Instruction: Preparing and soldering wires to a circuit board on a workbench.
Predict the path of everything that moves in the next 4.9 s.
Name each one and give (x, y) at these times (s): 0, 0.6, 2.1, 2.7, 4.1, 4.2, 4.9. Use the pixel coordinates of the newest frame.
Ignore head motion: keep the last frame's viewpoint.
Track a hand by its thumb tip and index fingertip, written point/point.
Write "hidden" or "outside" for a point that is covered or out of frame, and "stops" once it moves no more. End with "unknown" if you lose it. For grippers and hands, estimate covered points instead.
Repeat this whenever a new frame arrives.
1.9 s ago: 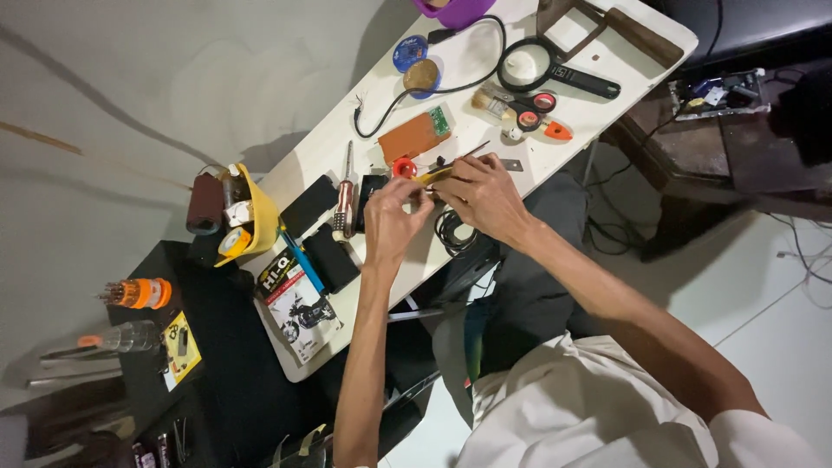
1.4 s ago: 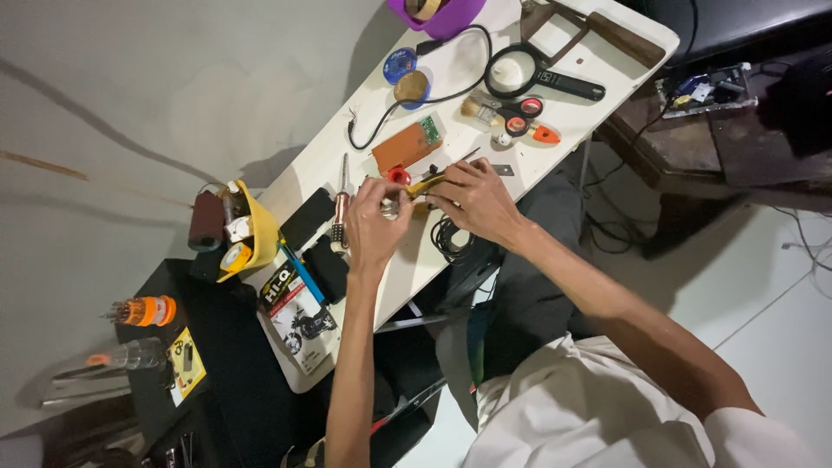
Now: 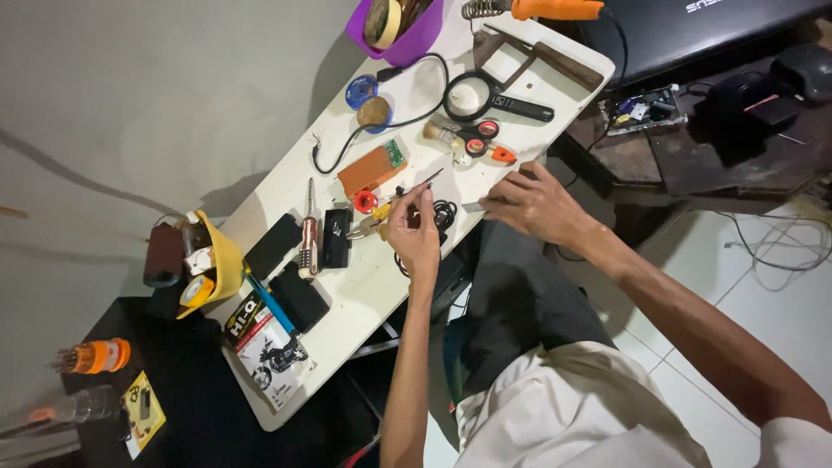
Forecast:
metal cutter blade: (474, 207) (444, 178) (430, 192) stops
right hand: (485, 214)/(488, 209) (448, 182)/(443, 172) (432, 192)/(431, 190) stops

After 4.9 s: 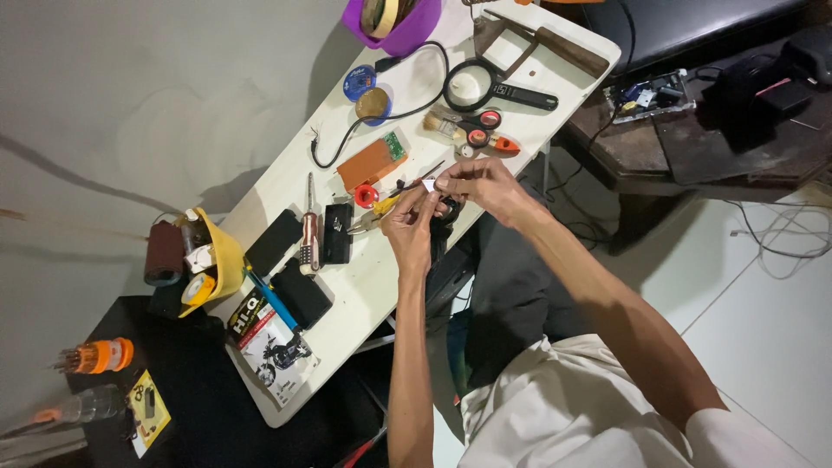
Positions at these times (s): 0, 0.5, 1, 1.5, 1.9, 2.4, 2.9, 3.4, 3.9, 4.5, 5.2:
metal cutter blade: (432, 185) (431, 185) (432, 185) (429, 183) (430, 176) (439, 168) (432, 184) stops
left hand: (436, 192)/(433, 182) (436, 194)/(428, 179) (434, 194)/(430, 180) (430, 191)/(430, 182) (430, 190)/(427, 180) (417, 190)/(416, 181) (417, 191)/(415, 185) (411, 192)/(411, 185) (415, 191)/(413, 184) stops
right hand: (435, 183)/(434, 181) (433, 183)/(433, 184) (434, 183)/(433, 183) (434, 183)/(433, 179) (433, 176)/(433, 175) (440, 169)/(436, 161) (434, 185)/(436, 170) (435, 183)/(432, 174) stops

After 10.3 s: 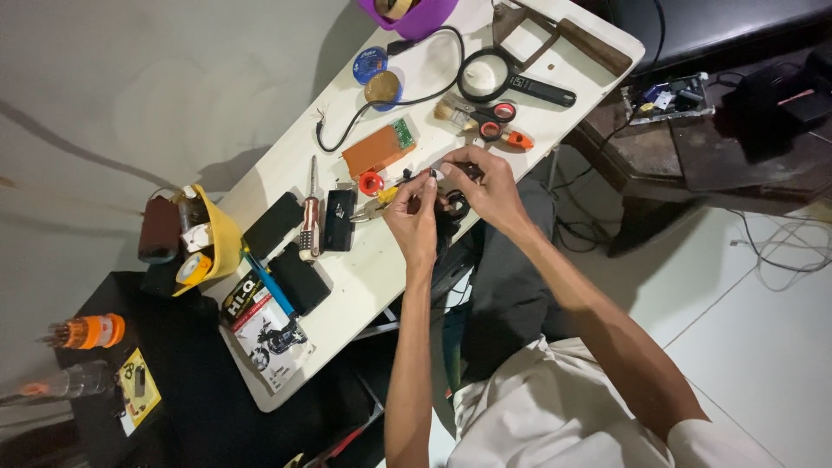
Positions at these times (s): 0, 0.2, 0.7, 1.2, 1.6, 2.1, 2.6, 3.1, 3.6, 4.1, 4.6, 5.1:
metal cutter blade: (441, 170) (440, 171) (438, 171) (438, 172) (435, 173) (437, 176) (433, 176) (438, 170) (437, 175) (447, 155) (434, 169) (436, 172)
right hand: (443, 167)/(442, 157) (442, 168)/(442, 159) (444, 167)/(442, 161) (441, 168)/(440, 158) (437, 173)/(437, 163) (440, 171)/(438, 165) (439, 177)/(436, 176) (443, 161)/(442, 161) (436, 174)/(436, 172) (449, 159)/(448, 158) (442, 174)/(434, 162) (436, 174)/(436, 164)

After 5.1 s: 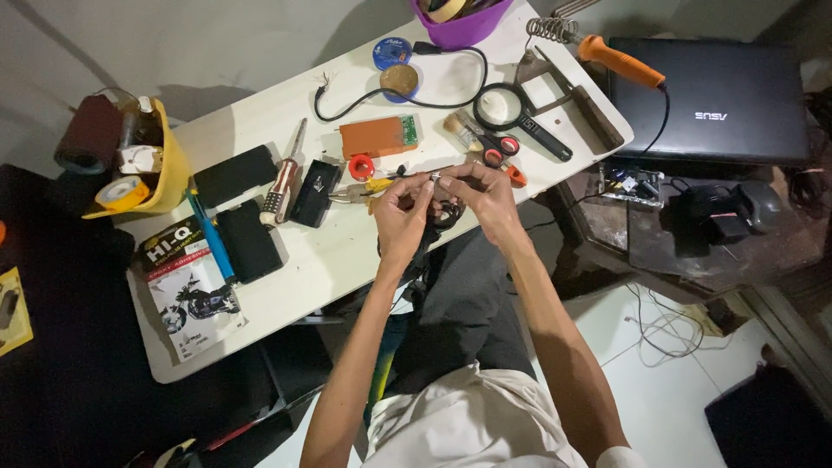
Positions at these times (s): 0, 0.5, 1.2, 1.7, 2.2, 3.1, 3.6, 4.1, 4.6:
left hand: (430, 184)/(430, 176) (433, 187)/(432, 175) (433, 187)/(433, 176) (431, 187)/(432, 178) (429, 187)/(431, 180) (431, 185)/(430, 177) (429, 186)/(432, 178) (436, 186)/(439, 180) (435, 191)/(440, 190)
right hand: (438, 179)/(439, 169) (435, 179)/(436, 170) (434, 176)/(438, 170) (433, 178)/(436, 169) (431, 177)/(434, 170) (432, 175)/(435, 169) (454, 171)/(452, 157) (447, 177)/(449, 175) (440, 181)/(450, 185)

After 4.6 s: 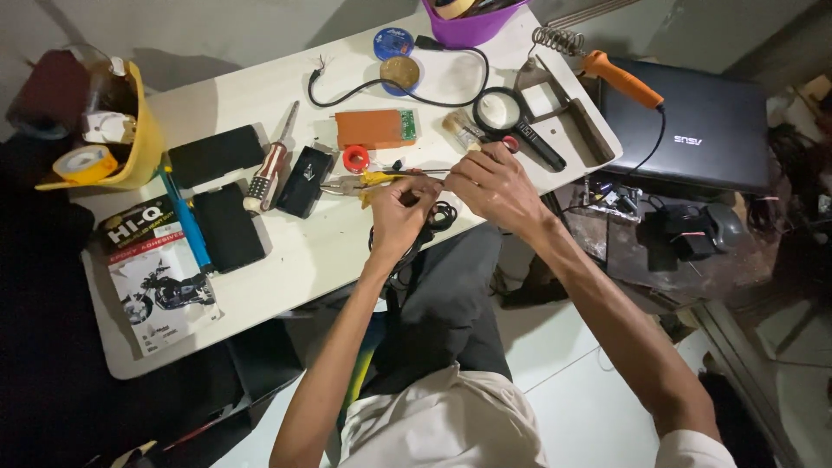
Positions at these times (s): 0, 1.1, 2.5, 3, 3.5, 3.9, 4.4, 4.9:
metal cutter blade: (446, 183) (435, 183) (429, 184) (435, 184) stops
left hand: (436, 189)/(442, 188) (433, 188)/(438, 179) (432, 179)/(431, 172) (436, 181)/(436, 173) (432, 183)/(436, 176) (435, 186)/(440, 184) (434, 183)/(439, 181) (438, 184)/(439, 173)
right hand: (445, 179)/(453, 184) (446, 186)/(443, 178) (441, 185)/(434, 180) (437, 176)/(437, 175) (442, 182)/(445, 181) (451, 185)/(450, 179) (449, 182)/(445, 177) (444, 177)/(440, 174)

